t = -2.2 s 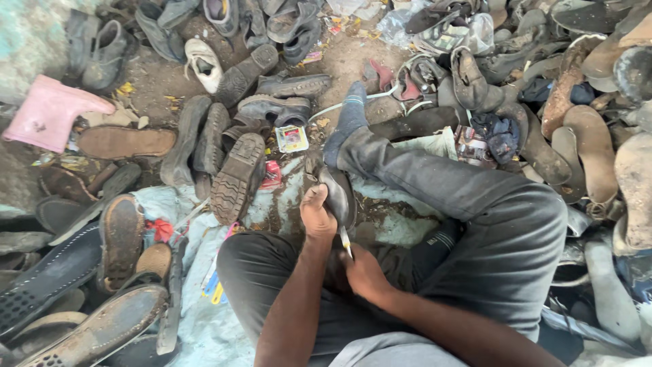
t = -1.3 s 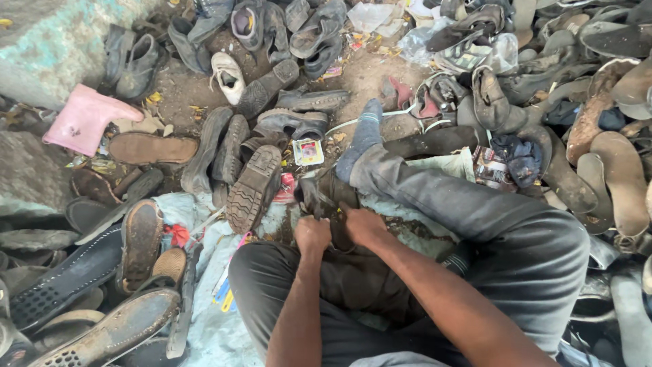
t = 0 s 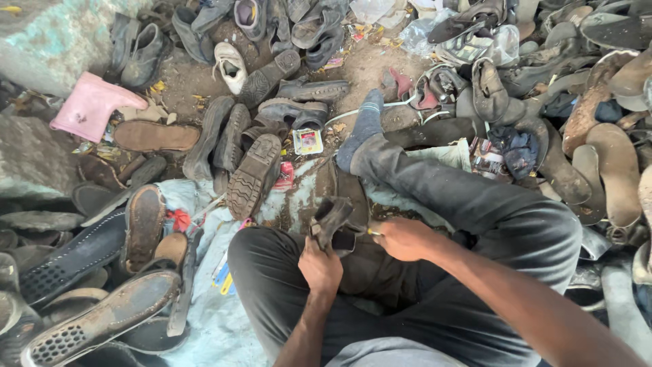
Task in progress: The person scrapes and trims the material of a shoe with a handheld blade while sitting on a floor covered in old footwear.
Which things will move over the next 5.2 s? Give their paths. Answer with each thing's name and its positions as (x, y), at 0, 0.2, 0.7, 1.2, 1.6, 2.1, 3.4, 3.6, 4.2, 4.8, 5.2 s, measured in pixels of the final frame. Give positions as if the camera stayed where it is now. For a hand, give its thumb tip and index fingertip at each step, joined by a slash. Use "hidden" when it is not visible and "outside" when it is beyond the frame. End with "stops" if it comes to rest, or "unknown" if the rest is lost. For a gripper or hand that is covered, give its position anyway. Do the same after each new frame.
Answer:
yellow-handled utility knife: (371, 231) (365, 227) (402, 239) (342, 231) (346, 252) (345, 244) (371, 232) (362, 221) (368, 231) (354, 229) (353, 222)
dark leather shoe upper: (332, 223) (341, 227) (317, 239) (318, 246) (308, 251) (314, 255) (281, 176) (316, 181) (316, 190) (236, 152) hidden
left hand: (328, 244)/(317, 240) (336, 252)/(327, 244) (310, 250)/(309, 246) (323, 259)/(324, 263) (326, 264)/(331, 267) (329, 271)/(336, 274) (318, 201)/(306, 209) (334, 204)/(319, 208) (329, 212)/(318, 209) (260, 166)/(245, 164) outside
right hand: (380, 239)/(375, 233) (374, 233)/(373, 234) (419, 262)/(411, 241) (353, 256)/(352, 237) (356, 275)/(355, 263) (348, 268)/(349, 259) (380, 248)/(383, 247) (368, 233)/(367, 227) (377, 243)/(380, 251) (363, 245)/(368, 245) (374, 237)/(374, 233)

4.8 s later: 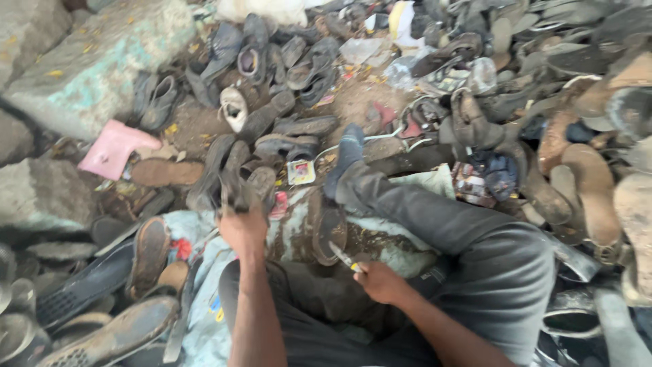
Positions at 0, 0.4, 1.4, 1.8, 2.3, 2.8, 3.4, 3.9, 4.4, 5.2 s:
yellow-handled utility knife: (347, 260) (347, 253) (357, 238) (360, 243) (360, 238) (367, 233) (368, 238) (360, 221) (347, 209) (365, 244)
dark brown shoe sole: (329, 228) (329, 228) (202, 232) hidden hidden hidden hidden hidden hidden hidden
brown shoe with treaded sole: (261, 188) (261, 188) (261, 188) (249, 201) (257, 196) (315, 221) (314, 221) (319, 223) (316, 227) (314, 231)
left hand: (256, 203)/(244, 202) (645, 222)/(627, 117) (194, 280)/(187, 278) (238, 215)/(217, 201) (272, 200)/(268, 193) (335, 229)/(317, 213) (347, 227)/(326, 209) (348, 221)/(331, 214) (348, 225)/(335, 220) (338, 218)/(330, 217)
right hand: (355, 275)/(361, 275) (366, 268)/(368, 264) (362, 256)/(368, 258) (366, 263)/(368, 256) (366, 257)/(368, 251) (370, 252)/(374, 245) (371, 255)/(375, 248) (369, 241)/(372, 228) (357, 231)/(360, 217) (371, 261)/(376, 249)

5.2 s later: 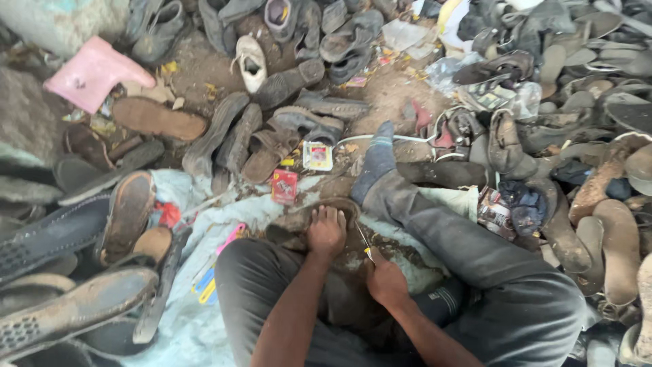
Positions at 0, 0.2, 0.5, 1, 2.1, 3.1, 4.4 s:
yellow-handled utility knife: (365, 244) (369, 243) (368, 244) (353, 255) (355, 233) (343, 245) (349, 224)
brown shoe with treaded sole: (314, 220) (313, 220) (312, 219) (313, 219) (326, 205) (321, 213) (325, 206)
left hand: (343, 212)/(333, 209) (353, 219)/(341, 214) (349, 216)/(342, 214) (344, 211)/(338, 209) (338, 184)/(317, 185) (337, 184)/(320, 191) (338, 199)/(318, 202)
right hand: (368, 263)/(374, 251) (371, 254)/(374, 244) (373, 252)/(373, 247) (352, 259)/(352, 254) (354, 239)/(355, 233) (343, 249)/(345, 246) (345, 230)/(346, 230)

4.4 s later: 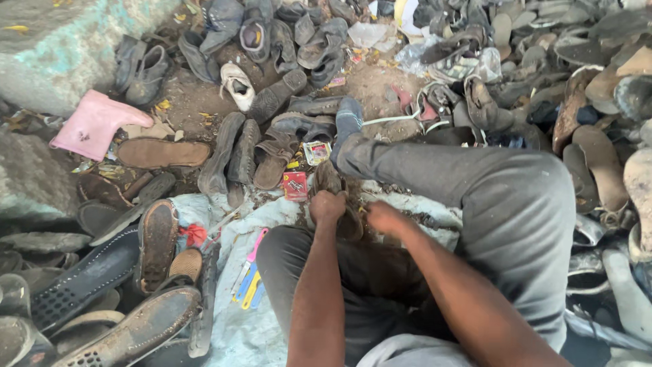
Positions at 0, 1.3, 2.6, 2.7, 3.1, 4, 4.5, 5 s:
yellow-handled utility knife: (363, 210) (369, 231) (382, 241) (381, 239) (377, 231) (373, 225) (375, 230) (380, 243)
brown shoe with treaded sole: (335, 201) (331, 210) (330, 199) (329, 197) (326, 191) (327, 198) stops
left hand: (346, 192)/(328, 200) (339, 203)/(321, 212) (348, 212)/(329, 209) (345, 211)/(328, 209) (348, 201)/(330, 202) (346, 209)/(329, 210) (343, 210)/(332, 211) (340, 214)/(338, 213)
right hand: (361, 216)/(361, 217) (374, 238)/(371, 235) (387, 252)/(386, 241) (386, 251)/(386, 240) (391, 247)/(386, 243) (378, 234)/(378, 232) (390, 243)/(384, 235) (386, 252)/(384, 242)

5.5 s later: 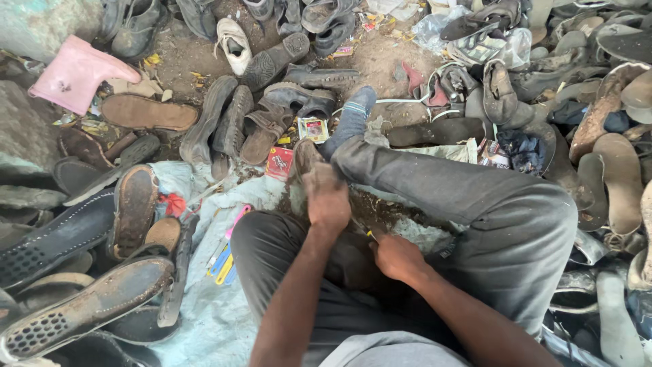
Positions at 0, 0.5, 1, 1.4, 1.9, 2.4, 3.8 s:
yellow-handled utility knife: (369, 233) (353, 226) (359, 236) (362, 237) (358, 238) (348, 225) (360, 203)
brown shoe with treaded sole: (315, 175) (307, 174) (309, 177) (313, 178) (312, 178) (310, 177) (327, 181)
left hand: (341, 201)/(335, 192) (324, 214)/(323, 210) (335, 216)/(335, 215) (339, 216)/(339, 215) (347, 206)/(343, 206) (343, 192)/(340, 190) (340, 188)/(332, 180)
right hand: (373, 245)/(376, 233) (357, 238)/(361, 235) (360, 249)/(365, 244) (362, 247)/(364, 239) (359, 253)/(361, 244) (345, 235)/(348, 235) (360, 212)/(360, 207)

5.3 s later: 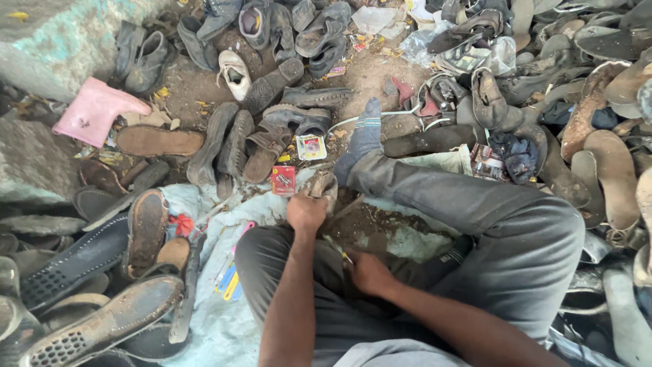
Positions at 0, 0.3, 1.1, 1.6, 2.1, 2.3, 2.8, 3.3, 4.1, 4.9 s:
yellow-handled utility knife: (344, 256) (344, 242) (365, 217) (362, 216) (366, 215) (359, 207) (362, 215) (361, 222) (357, 236) (350, 232)
brown shoe with treaded sole: (319, 197) (331, 203) (328, 178) (332, 177) (328, 183) (329, 187) (329, 188) (329, 189) (322, 186) (319, 186)
left hand: (330, 197)/(315, 195) (327, 226)/(320, 203) (334, 190)/(321, 193) (337, 183)/(326, 177) (336, 183)/(325, 179) (333, 185)/(326, 179) (332, 188)/(328, 181) (332, 189)/(328, 180) (326, 185)/(319, 173) (328, 188)/(314, 179)
right hand: (345, 259)/(345, 249) (344, 250)/(344, 244) (363, 222)/(361, 211) (360, 225)/(360, 203) (364, 220)/(360, 209) (358, 212)/(356, 204) (367, 223)/(366, 218) (363, 229)/(363, 224) (362, 243)/(360, 239) (356, 240)/(353, 241)

